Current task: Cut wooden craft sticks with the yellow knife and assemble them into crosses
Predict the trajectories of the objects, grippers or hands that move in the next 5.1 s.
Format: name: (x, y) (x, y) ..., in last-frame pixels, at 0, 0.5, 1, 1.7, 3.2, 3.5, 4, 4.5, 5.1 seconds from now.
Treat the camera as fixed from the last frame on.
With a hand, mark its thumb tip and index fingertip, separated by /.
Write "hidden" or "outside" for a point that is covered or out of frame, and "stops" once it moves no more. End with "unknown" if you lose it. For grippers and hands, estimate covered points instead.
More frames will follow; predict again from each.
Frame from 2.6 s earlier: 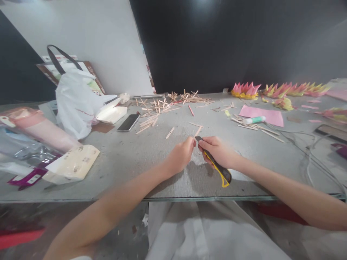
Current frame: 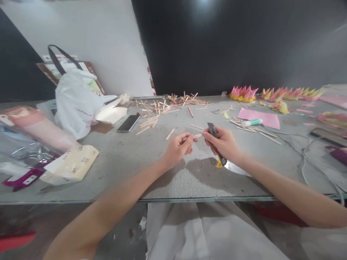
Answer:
yellow and black utility knife: (217, 144) (211, 151) (211, 151) (208, 121) (194, 116) (193, 120) (191, 122) stops
wooden craft stick: (196, 136) (189, 134) (189, 134) (187, 125) (184, 117) (183, 118) (185, 117) stops
left hand: (194, 135)/(195, 142) (196, 138)/(194, 139) (198, 140)/(196, 144) (192, 127)/(189, 131) (181, 119)/(183, 121) stops
right hand: (202, 132)/(206, 138) (197, 141)/(202, 147) (197, 141)/(200, 146) (195, 120)/(202, 124) (195, 120)/(192, 111) (193, 124)/(191, 116) (192, 125)/(189, 118) stops

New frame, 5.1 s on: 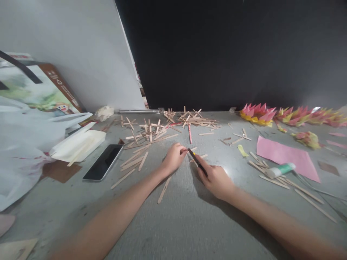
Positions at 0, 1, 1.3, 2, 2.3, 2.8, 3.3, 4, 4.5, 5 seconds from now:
yellow and black utility knife: (198, 162) (197, 162) (197, 162) (196, 161) (196, 160) (198, 159) (206, 157) (206, 158) stops
wooden craft stick: (190, 150) (191, 150) (191, 150) (191, 149) (191, 149) (189, 146) (185, 140) stops
left hand: (187, 151)/(188, 153) (186, 151)/(188, 153) (187, 151)/(188, 153) (187, 151)/(188, 153) (187, 151)/(188, 153) (186, 149)/(187, 151) (184, 143)/(183, 145) (188, 148)/(185, 142) (188, 147)/(184, 141) (187, 147)/(186, 147)
right hand: (199, 169)/(195, 155) (198, 170)/(194, 156) (199, 171)/(194, 156) (198, 171)/(193, 156) (199, 169)/(194, 156) (204, 172)/(194, 157) (207, 163)/(203, 150) (207, 166)/(202, 152) stops

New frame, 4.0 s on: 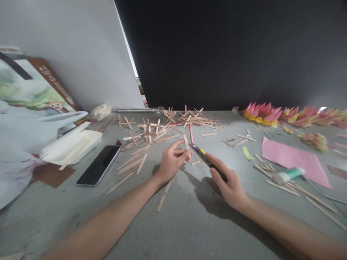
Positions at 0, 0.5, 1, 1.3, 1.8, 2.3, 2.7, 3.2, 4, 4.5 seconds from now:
yellow and black utility knife: (209, 162) (207, 164) (208, 163) (204, 160) (205, 158) (203, 160) (209, 160) (202, 167) (204, 164) (204, 164)
wooden craft stick: (187, 144) (186, 142) (186, 142) (186, 142) (185, 141) (188, 143) (191, 151) (189, 153) stops
left hand: (191, 151)/(187, 144) (190, 150)/(186, 143) (189, 149)/(187, 149) (189, 149)/(186, 152) (189, 148)/(185, 151) (191, 150)/(186, 154) (193, 151)/(192, 159) (190, 155)/(187, 159) (191, 158)/(185, 165) (191, 158)/(186, 165)
right hand: (211, 171)/(206, 155) (210, 172)/(204, 157) (210, 173)/(205, 156) (208, 171)/(203, 154) (211, 167)/(204, 155) (210, 169)/(204, 157) (214, 169)/(209, 163) (204, 173)/(201, 169) (208, 169)/(200, 159) (209, 169)/(200, 159)

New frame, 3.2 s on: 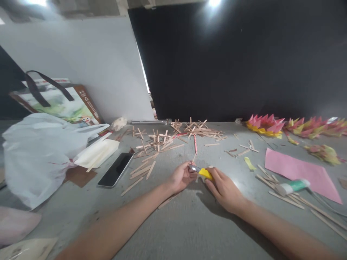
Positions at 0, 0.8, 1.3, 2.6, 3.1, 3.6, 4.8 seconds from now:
yellow and black utility knife: (205, 173) (207, 171) (207, 171) (209, 170) (213, 170) stops
wooden craft stick: (194, 160) (195, 161) (195, 161) (197, 160) (202, 161) stops
left hand: (194, 162)/(192, 166) (195, 165)/(190, 171) (195, 164)/(190, 171) (199, 167)/(195, 172) (202, 169)/(200, 175) stops
right hand: (207, 179)/(204, 175) (211, 176)/(203, 166) (211, 175)/(203, 166) (213, 174)/(205, 166) (216, 171)/(208, 167) stops

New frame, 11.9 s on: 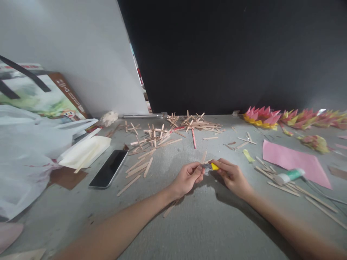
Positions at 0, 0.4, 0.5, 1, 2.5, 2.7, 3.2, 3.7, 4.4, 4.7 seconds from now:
yellow and black utility knife: (214, 167) (214, 168) (215, 167) (215, 168) (216, 166) (220, 163) (217, 159) (220, 161) (223, 166) (223, 166)
wooden craft stick: (204, 160) (205, 160) (205, 159) (205, 160) (199, 154) (188, 150) (205, 161) (207, 161) (195, 153) (195, 155)
left hand: (203, 165)/(203, 176) (204, 167)/(204, 177) (204, 165)/(204, 176) (205, 167)/(205, 177) (197, 158)/(198, 166) (191, 152)/(191, 160) (205, 165)/(205, 174) (206, 166)/(205, 176) (198, 159)/(200, 163) (198, 160)/(199, 155)
right hand: (218, 168)/(207, 164) (218, 168)/(207, 164) (218, 168)/(207, 164) (218, 168)/(207, 164) (221, 167)/(213, 165) (223, 166)/(216, 164) (207, 165)/(205, 167) (210, 163)/(212, 169) (213, 164)/(215, 169) (213, 164)/(215, 169)

